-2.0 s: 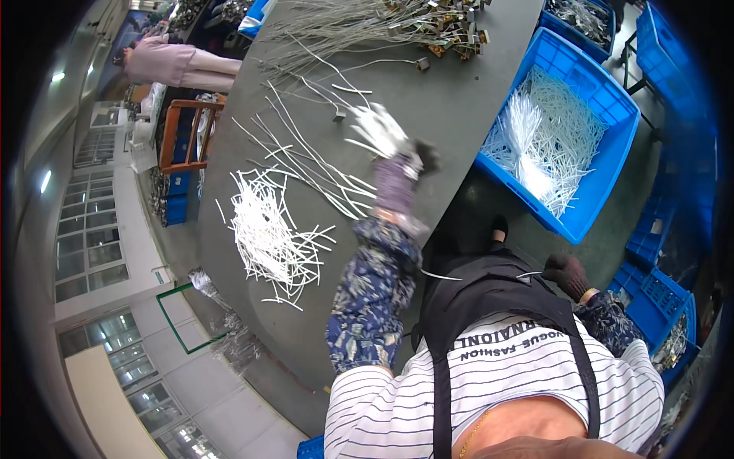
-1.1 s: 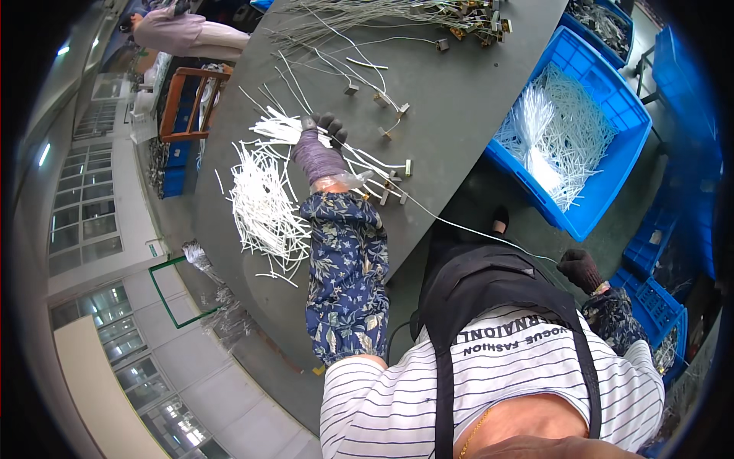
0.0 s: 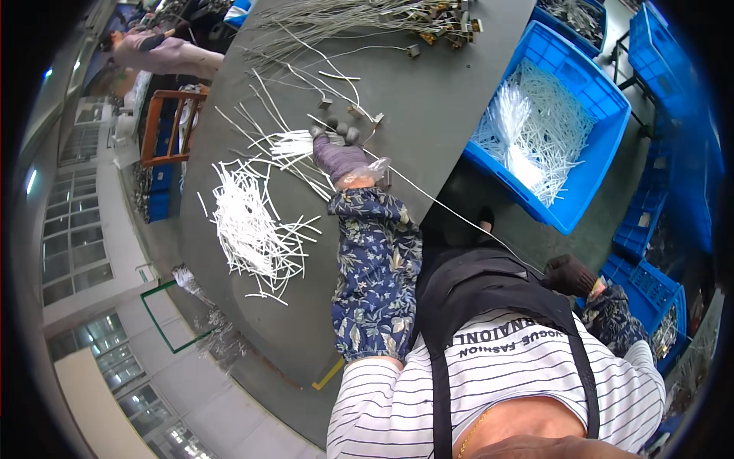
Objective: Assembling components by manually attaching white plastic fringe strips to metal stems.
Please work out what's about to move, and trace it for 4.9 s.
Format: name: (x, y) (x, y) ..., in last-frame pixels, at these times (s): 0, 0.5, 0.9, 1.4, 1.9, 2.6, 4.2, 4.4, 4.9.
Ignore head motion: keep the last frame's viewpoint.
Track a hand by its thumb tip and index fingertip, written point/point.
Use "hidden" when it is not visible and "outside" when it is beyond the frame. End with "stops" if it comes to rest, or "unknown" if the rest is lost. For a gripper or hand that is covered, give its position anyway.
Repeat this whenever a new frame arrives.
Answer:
bundle of white plastic strips: (298, 145) (254, 148) (344, 148) (328, 165) (312, 145) (237, 139) (342, 174) (318, 166) (333, 128)
metal stem with bracket: (442, 205) (423, 202) (414, 176) (307, 145) hidden hidden hidden hidden hidden
metal stem with bracket: (335, 91) (335, 91) (335, 91) (335, 91) (346, 143) (412, 181) (320, 132) (312, 133) hidden
metal stem with bracket: (345, 77) (345, 77) (345, 77) (345, 77) (345, 77) (345, 77) (345, 77) (345, 77) (339, 112)
left hand: (309, 129)/(323, 126) (268, 133)/(278, 128) (367, 148)/(381, 152) (344, 174)/(346, 182) (327, 137)/(338, 136) (253, 122)/(264, 117) (366, 171)/(369, 178) (338, 178)/(339, 187) (341, 127)/(353, 127)
right hand: (547, 282)/(552, 284) (550, 269)/(554, 270) (530, 254)/(534, 257) (394, 183)/(387, 156) (400, 199)/(386, 193) (540, 252)/(541, 255) (401, 191)/(404, 181) (365, 174)/(373, 156) (384, 170)/(383, 166)

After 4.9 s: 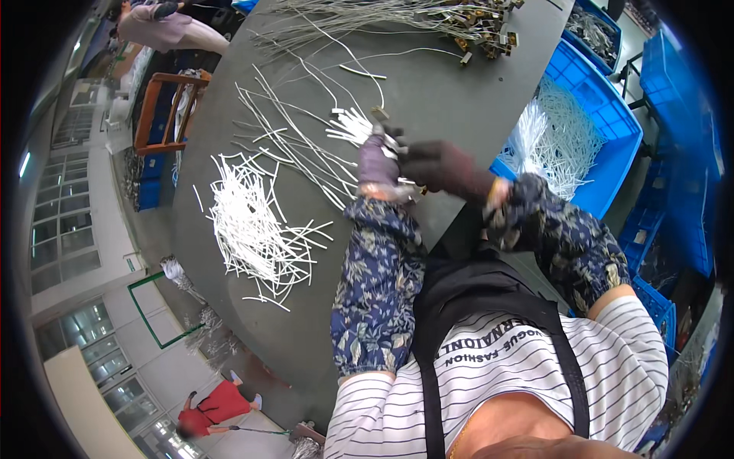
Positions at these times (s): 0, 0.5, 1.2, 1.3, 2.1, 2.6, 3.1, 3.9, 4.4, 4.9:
bundle of white plastic strips: (357, 129) (313, 106) (372, 134) (358, 144) (276, 163) (380, 175) (318, 154) (299, 99) (384, 143) (357, 153)
metal stem with bracket: (367, 112) (459, 185) (451, 191) (442, 189) (414, 203) (338, 142) hidden hidden hidden hidden
metal stem with bracket: (346, 53) (346, 53) (346, 53) (346, 53) (346, 53) (346, 53) (332, 55) (467, 173) (432, 170) (333, 131)
metal stem with bracket: hidden hidden hidden hidden hidden (396, 53) (396, 53) (396, 53) (396, 53) (372, 94)
left hand: (366, 129)/(379, 130) (338, 101)/(347, 101) (391, 136)/(401, 141) (381, 148)/(396, 152) (342, 160)/(344, 156) (395, 181)/(391, 184) (346, 149)/(358, 153) (319, 86)/(331, 86) (420, 164)/(417, 154) (370, 170)/(368, 179)
right hand: (414, 181)/(412, 176) (555, 282)/(555, 285) (539, 271)/(540, 275) (539, 265)/(539, 269) (538, 269)/(538, 272) (432, 206)/(430, 189) (385, 143)/(390, 136) (556, 282)/(558, 284) (531, 259)/(531, 261) (433, 156)/(438, 132)

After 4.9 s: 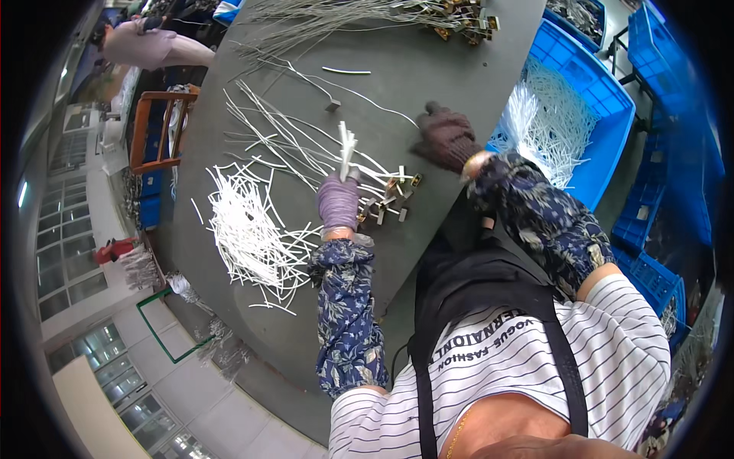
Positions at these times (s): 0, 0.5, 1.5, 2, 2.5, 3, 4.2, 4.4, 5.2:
bundle of white plastic strips: (346, 153) (304, 133) (273, 173) (314, 185) (332, 132) (253, 131) (311, 179) (305, 180) (334, 149)
metal stem with bracket: (356, 93) (435, 174) (402, 184) (312, 132) hidden hidden hidden hidden hidden
metal stem with bracket: (292, 69) (292, 69) (292, 69) (292, 69) (326, 101) (423, 173) (330, 137) (330, 137) hidden
left hand: (360, 168)/(360, 177) (329, 121)/(344, 122) (321, 156)/(337, 157) (333, 192)/(340, 201) (351, 123)/(364, 126) (276, 116)/(288, 113) (336, 185)/(339, 192) (327, 174)/(337, 177) (360, 142)/(371, 146)
right hand: (421, 148)/(425, 124) (538, 248)/(538, 252) (517, 229)/(515, 225) (364, 159)/(356, 134) (420, 179)/(413, 168) (546, 243)/(548, 242) (452, 138)/(454, 109) (476, 12)/outside (450, 64)/(458, 50)

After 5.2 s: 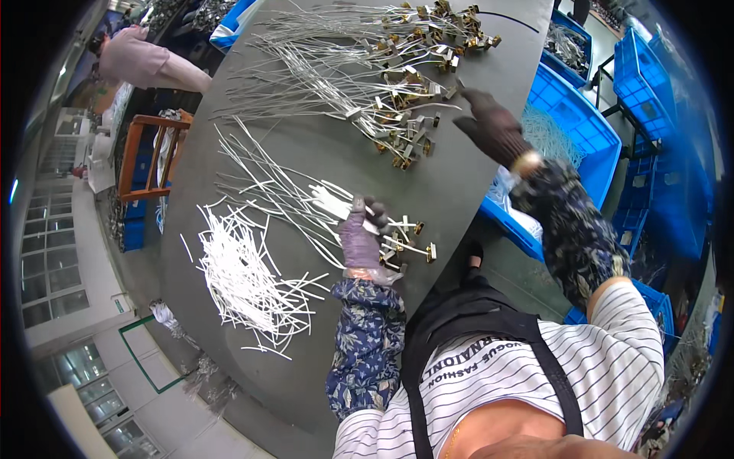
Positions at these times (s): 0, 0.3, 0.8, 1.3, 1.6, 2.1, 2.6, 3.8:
bundle of white plastic strips: (335, 204) (393, 179) (301, 161) (274, 208) (321, 195) (384, 222) (329, 219) (317, 216)
metal stem with bracket: hidden (413, 168) (463, 225) (444, 240) (431, 241) (345, 205) (337, 200) hidden
metal stem with bracket: hidden hidden hidden hidden hidden hidden (351, 120) (453, 256)
left hand: (361, 198)/(371, 202) (413, 176)/(426, 178) (326, 151)/(338, 150) (293, 190)/(304, 185) (360, 196)/(371, 198) (401, 225)/(400, 234) (356, 218)/(370, 222) (358, 216)/(373, 215)
right hand: (452, 118)/(460, 102) (482, 244)/(478, 244) (555, 294)/(553, 299) (547, 295)/(547, 300) (540, 293)/(541, 298) (455, 258)/(452, 238) (405, 158)/(413, 148) (556, 301)/(559, 308)

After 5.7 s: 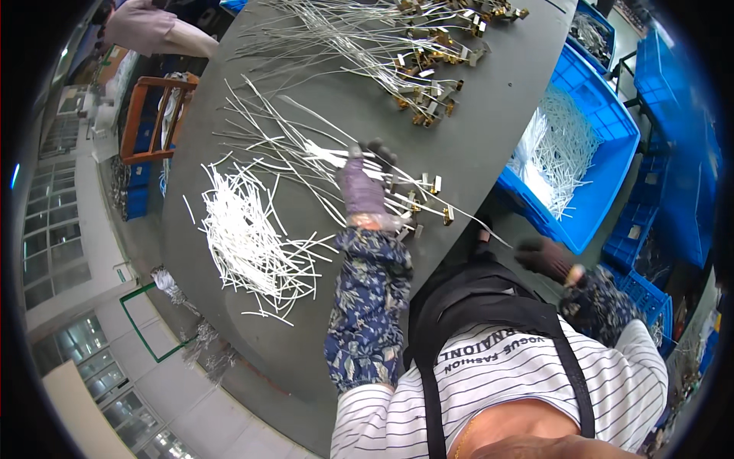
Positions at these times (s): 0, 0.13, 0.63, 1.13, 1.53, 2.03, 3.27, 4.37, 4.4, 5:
bundle of white plastic strips: (335, 158) (299, 156) (239, 174) (295, 184) (335, 184) (409, 150) (340, 163) (391, 126) (394, 127) (301, 121)
metal stem with bracket: (396, 172) (443, 195) (443, 209) (427, 210) (362, 184) hidden hidden hidden hidden hidden
metal stem with bracket: hidden hidden hidden hidden hidden (444, 151) (433, 197) hidden hidden hidden
metal stem with bracket: hidden hidden hidden hidden hidden hidden hidden (481, 197) (484, 193) (458, 194)
left hand: (354, 143)/(365, 144) (321, 138)/(333, 134) (253, 151)/(267, 141) (320, 172)/(333, 177) (355, 187)/(356, 201) (428, 145)/(440, 145) (382, 157)/(387, 166) (409, 122)/(422, 122) (410, 121)/(421, 121) (324, 100)/(336, 100)
right hand: (518, 256)/(517, 253) (548, 269)/(549, 273) (549, 271)/(550, 273) (526, 250)/(524, 246) (447, 166)/(462, 132) (515, 228)/(513, 222) (524, 244)/(522, 243) (552, 285)/(553, 288) (554, 288)/(555, 292) (561, 283)/(562, 286)

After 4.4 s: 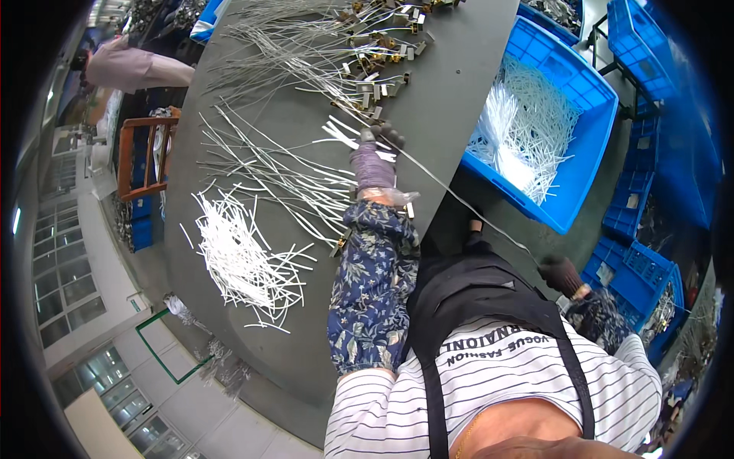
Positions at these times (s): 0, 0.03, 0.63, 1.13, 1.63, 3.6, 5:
bundle of white plastic strips: (346, 135) (349, 136) (260, 146) (408, 163) (299, 197) (361, 134) (323, 157)
metal stem with bracket: (447, 189) (447, 185) (417, 190) (423, 162) (311, 176) hidden hidden
metal stem with bracket: hidden hidden hidden hidden hidden (454, 189) (438, 196)
left hand: (363, 128)/(376, 126) (363, 127)/(375, 126) (275, 125)/(289, 121) (429, 165)/(432, 168) (338, 185)/(351, 191) (382, 133)/(391, 132) (374, 160)/(382, 166)
right hand: (539, 270)/(542, 272) (542, 272)/(545, 276) (550, 266)/(551, 269) (522, 248)/(524, 253) (435, 209)/(434, 203) (546, 281)/(546, 282) (533, 250)/(532, 246)

